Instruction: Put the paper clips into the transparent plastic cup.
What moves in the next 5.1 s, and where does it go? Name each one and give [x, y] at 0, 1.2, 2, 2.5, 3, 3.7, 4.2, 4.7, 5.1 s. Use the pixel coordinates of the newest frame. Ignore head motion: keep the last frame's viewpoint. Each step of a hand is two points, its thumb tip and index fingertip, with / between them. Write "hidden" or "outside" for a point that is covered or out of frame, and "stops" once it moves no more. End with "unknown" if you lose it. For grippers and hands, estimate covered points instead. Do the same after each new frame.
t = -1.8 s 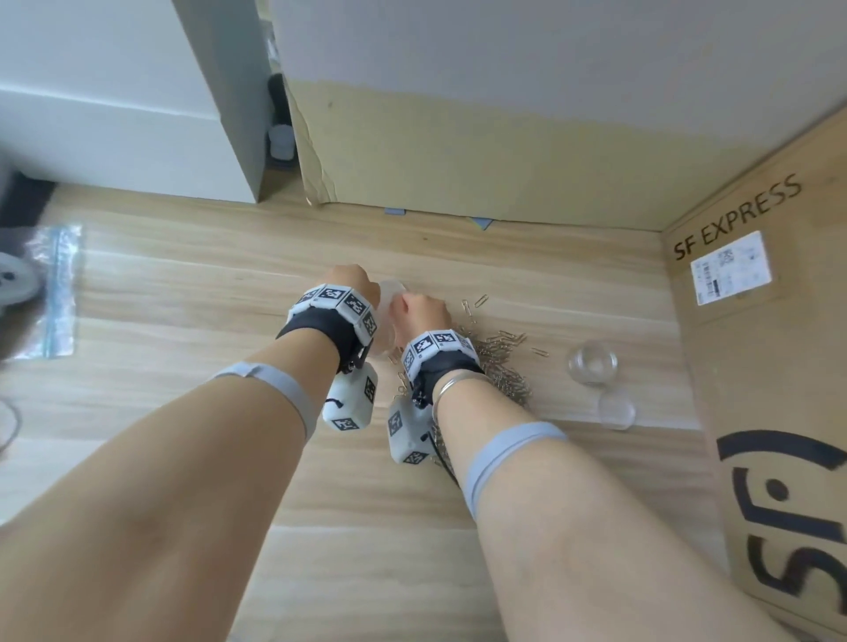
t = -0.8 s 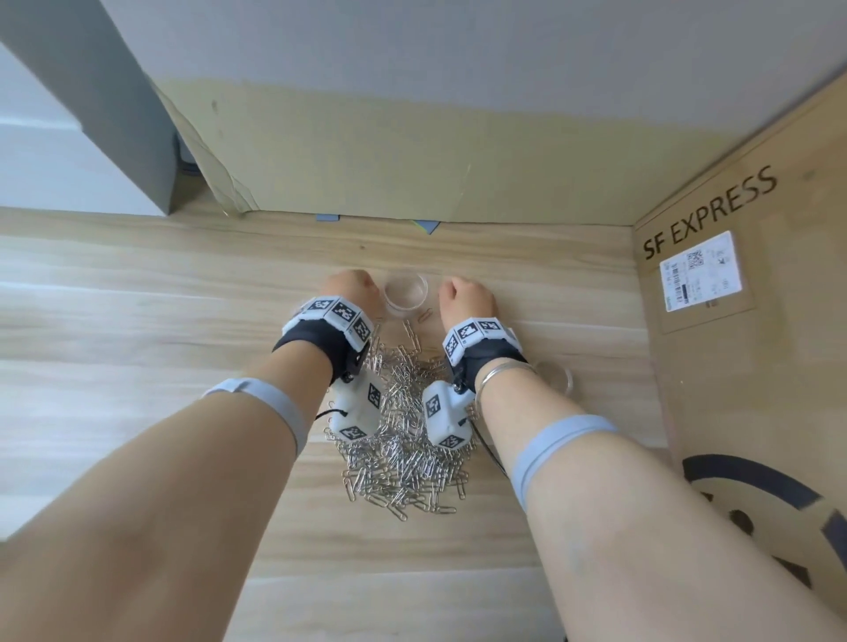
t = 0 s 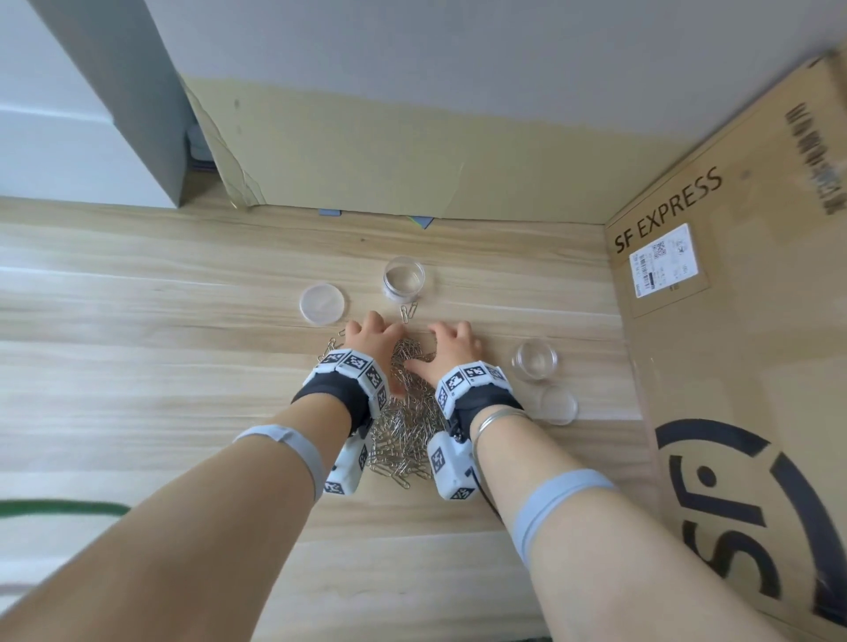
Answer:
bunch of silver paper clips: [406, 404] [418, 270] [410, 261] [411, 411] [411, 411] [416, 367] [409, 350] [417, 325] [409, 264]
left hand: [406, 399]/[402, 332] [398, 277]/[401, 277] [395, 263]/[399, 260] [411, 250]/[412, 249] [373, 310]/[389, 298] [412, 391]/[405, 329] [397, 357]/[402, 332] [401, 325]/[401, 316] [392, 264]/[393, 260]
right hand: [408, 365]/[430, 332] [418, 289]/[412, 273] [417, 263]/[416, 252] [446, 289]/[440, 282] [442, 305]/[425, 272] [412, 404]/[417, 321] [415, 355]/[409, 330] [419, 331]/[411, 312] [414, 269]/[404, 253]

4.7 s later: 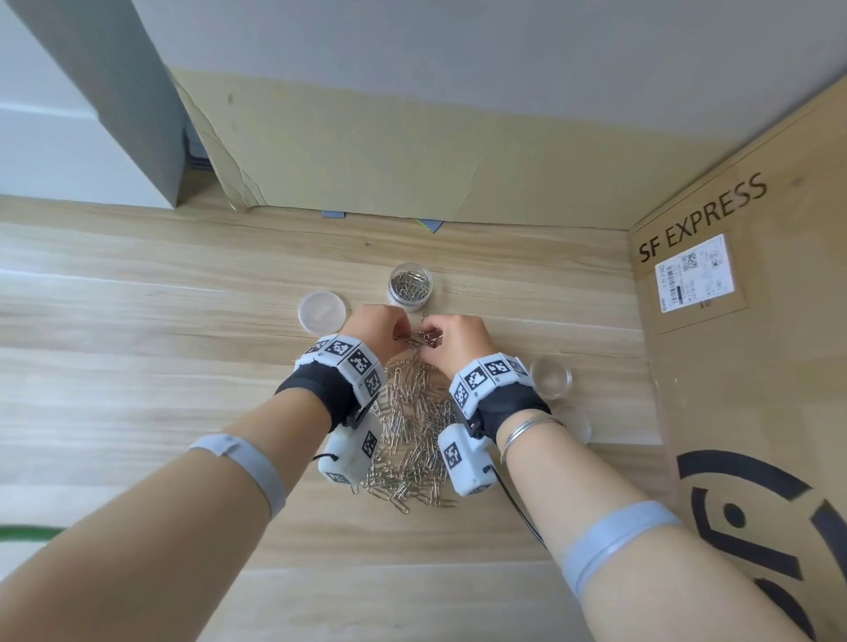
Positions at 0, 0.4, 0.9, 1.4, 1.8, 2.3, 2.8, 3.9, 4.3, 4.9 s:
bunch of silver paper clips: [422, 338] [415, 273] [408, 436] [408, 436] [408, 436] [418, 410] [416, 381] [409, 267] [406, 276] [395, 444]
left hand: [405, 339]/[405, 329] [396, 274]/[397, 269] [401, 268]/[402, 263] [391, 269]/[385, 278] [392, 372]/[398, 365] [406, 432]/[414, 361] [406, 393]/[411, 363] [393, 273]/[394, 267] [392, 272]/[393, 265] [412, 272]/[414, 259]
right hand: [424, 346]/[416, 325] [420, 280]/[410, 262] [438, 258]/[422, 260] [463, 316]/[450, 311] [428, 370]/[417, 364] [436, 449]/[425, 371] [424, 395]/[416, 367] [417, 281]/[411, 266] [408, 284]/[404, 263] [445, 279]/[436, 280]

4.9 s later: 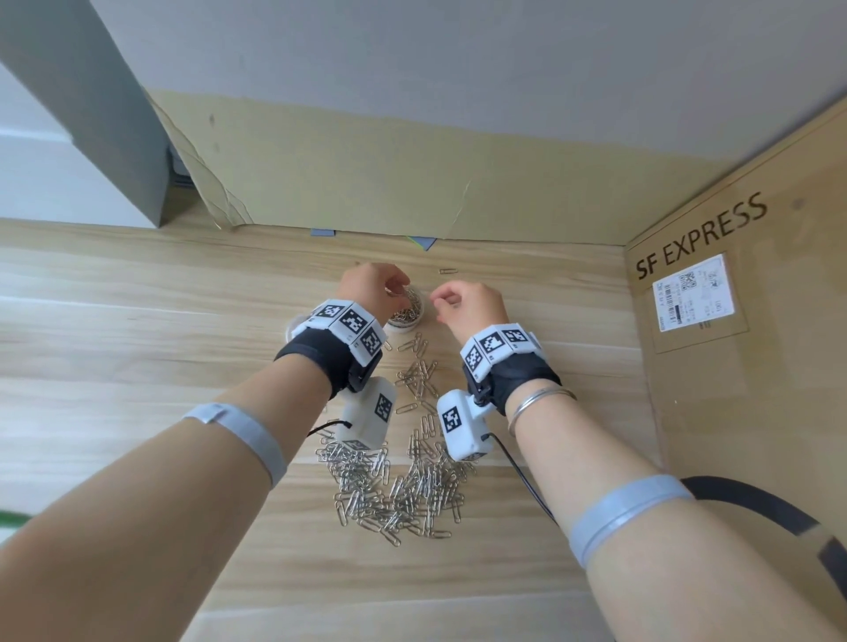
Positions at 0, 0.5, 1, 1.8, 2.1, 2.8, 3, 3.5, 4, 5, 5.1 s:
transparent plastic cup: [405, 310] [399, 309] [401, 305] [376, 325] [354, 340] [298, 341] [322, 346] [378, 350] [385, 351] [388, 356] [387, 358]
left hand: [403, 293]/[405, 279] [381, 302]/[382, 274] [403, 333]/[388, 277] [383, 351]/[365, 303] [361, 367]/[342, 315] [315, 366]/[289, 317] [333, 373]/[315, 319] [386, 373]/[369, 321] [393, 370]/[378, 323] [387, 383]/[380, 330] [388, 384]/[379, 330]
right hand: [438, 300]/[428, 300] [407, 306]/[411, 290] [456, 294]/[448, 263] [422, 372]/[398, 367] [410, 390]/[392, 373] [361, 386]/[343, 375] [360, 451]/[362, 370] [389, 419]/[379, 412] [412, 355]/[400, 353] [397, 433]/[411, 390] [392, 461]/[406, 391]

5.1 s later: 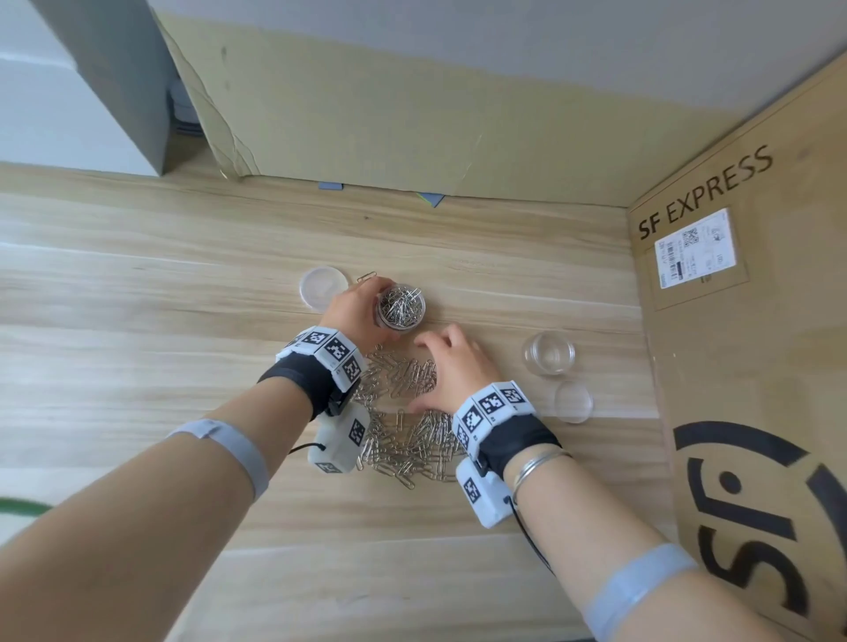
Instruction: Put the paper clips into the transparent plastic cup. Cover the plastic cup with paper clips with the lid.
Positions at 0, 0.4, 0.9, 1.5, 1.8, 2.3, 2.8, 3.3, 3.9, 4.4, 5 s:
transparent plastic cup: [401, 307] [401, 308] [398, 308] [400, 308] [400, 309] [401, 309] [401, 309] [397, 306] [353, 297] [283, 292] [288, 284]
round translucent plastic lid: [323, 287] [323, 287] [323, 287] [323, 287] [323, 287] [323, 287] [323, 287] [323, 287] [319, 285] [316, 283] [296, 250]
left hand: [400, 336]/[390, 284] [395, 338]/[391, 286] [395, 337]/[391, 285] [396, 338]/[391, 285] [394, 338]/[390, 284] [395, 339]/[389, 285] [395, 340]/[389, 286] [392, 339]/[386, 283] [355, 329]/[341, 271] [287, 326]/[270, 269] [295, 316]/[275, 263]
right hand: [405, 409]/[417, 344] [420, 369]/[412, 359] [419, 311]/[412, 310] [415, 293]/[412, 285] [427, 309]/[417, 297] [433, 367]/[425, 359] [428, 316]/[426, 306] [426, 282]/[421, 277] [371, 281]/[367, 283] [317, 305]/[327, 256] [299, 271]/[311, 220]

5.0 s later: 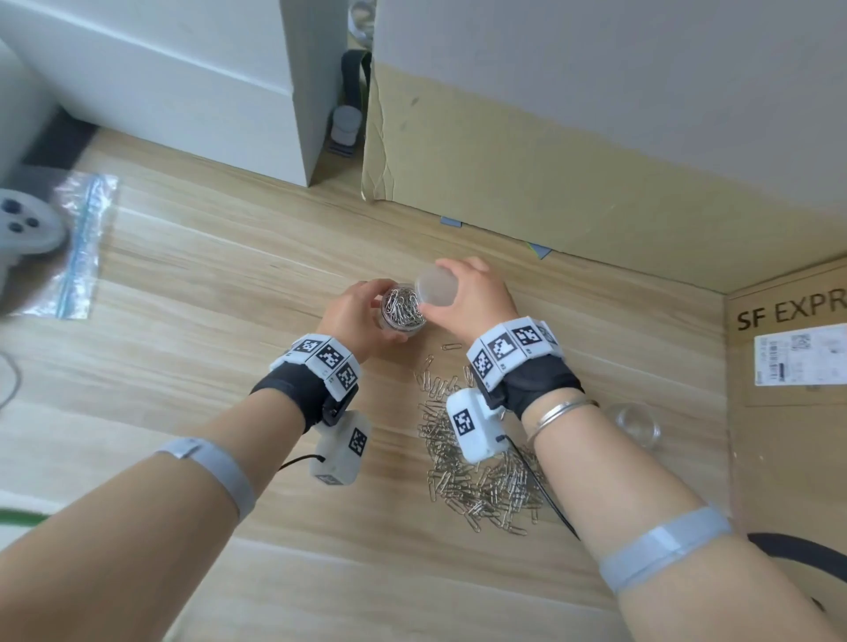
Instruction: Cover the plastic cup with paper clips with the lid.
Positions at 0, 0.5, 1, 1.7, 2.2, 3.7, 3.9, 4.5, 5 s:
transparent plastic cup: [402, 308] [424, 316] [434, 316] [446, 313] [448, 305] [454, 286] [453, 288] [449, 282] [446, 262]
round translucent plastic lid: [437, 286] [430, 311] [441, 306] [457, 302] [459, 294] [463, 279] [460, 282] [456, 276] [451, 256]
left hand: [404, 340]/[394, 286] [430, 343]/[419, 290] [446, 346]/[429, 295] [456, 339]/[439, 289] [455, 328]/[441, 282] [465, 309]/[446, 268] [459, 315]/[448, 272] [458, 306]/[441, 265] [454, 286]/[434, 243]
right hand: [424, 302]/[441, 255] [420, 333]/[424, 274] [417, 319]/[455, 295] [429, 296]/[483, 316] [435, 285]/[482, 303] [444, 296]/[464, 253] [440, 300]/[472, 270] [440, 297]/[462, 260] [453, 249]/[462, 247]

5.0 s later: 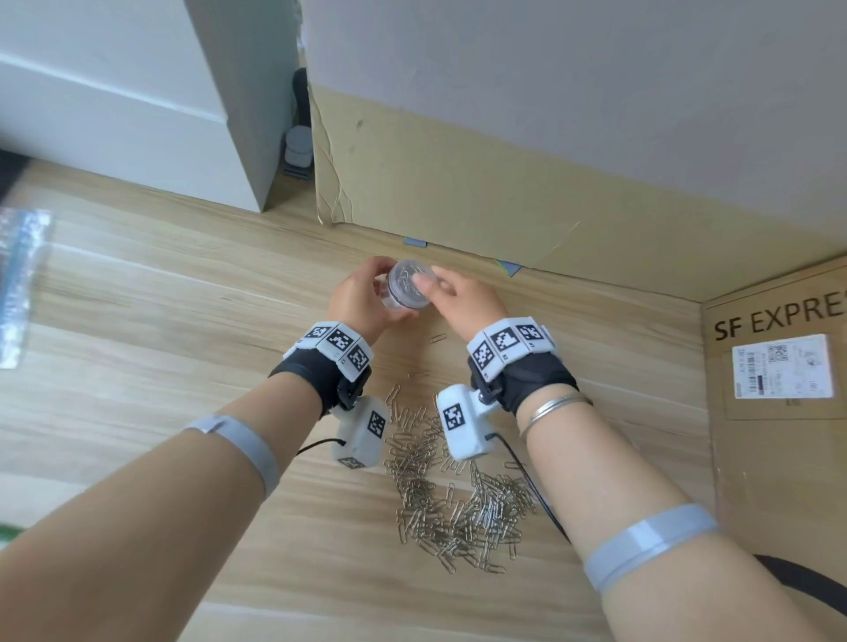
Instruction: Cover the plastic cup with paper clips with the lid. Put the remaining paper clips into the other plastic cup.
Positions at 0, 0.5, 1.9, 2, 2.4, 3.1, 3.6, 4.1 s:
transparent plastic cup: [406, 289] [399, 262] [403, 271] stops
round translucent plastic lid: [412, 282] [400, 256] [405, 262] stops
transparent plastic cup: hidden hidden hidden [565, 413] [491, 383] [499, 389] stops
bunch of silver paper clips: [457, 500] [457, 500] [457, 500] [457, 500] [457, 500] [465, 489] [461, 483] [458, 474]
left hand: [417, 312]/[396, 267] [404, 281]/[383, 235] [442, 392]/[449, 373] [434, 392]/[446, 371] [444, 409]/[445, 388] [460, 444]/[466, 428] [450, 462]/[439, 482] [440, 530]/[464, 438]
right hand: [412, 276]/[425, 270] [423, 249]/[415, 261] [589, 447]/[587, 412] [559, 426]/[561, 396] [468, 395]/[484, 357] [516, 448]/[515, 470] [499, 482]/[501, 487] [455, 538]/[486, 434]

